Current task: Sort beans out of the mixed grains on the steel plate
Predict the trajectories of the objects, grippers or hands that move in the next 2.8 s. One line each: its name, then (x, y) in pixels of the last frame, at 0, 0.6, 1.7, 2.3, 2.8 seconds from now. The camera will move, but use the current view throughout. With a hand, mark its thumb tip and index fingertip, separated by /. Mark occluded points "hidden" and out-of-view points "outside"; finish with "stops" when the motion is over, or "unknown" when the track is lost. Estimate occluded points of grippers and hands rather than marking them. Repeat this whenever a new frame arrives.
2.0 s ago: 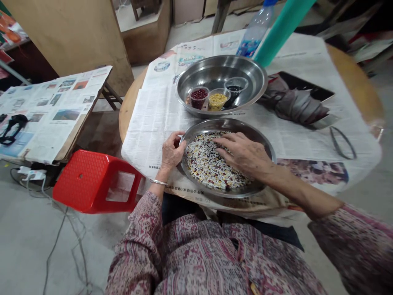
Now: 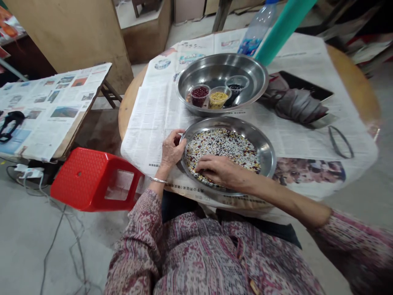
right hand: (201, 171)/(195, 175) (220, 170)/(212, 159) (225, 138)/(218, 135) (220, 165)/(215, 167) (217, 163)/(214, 155)

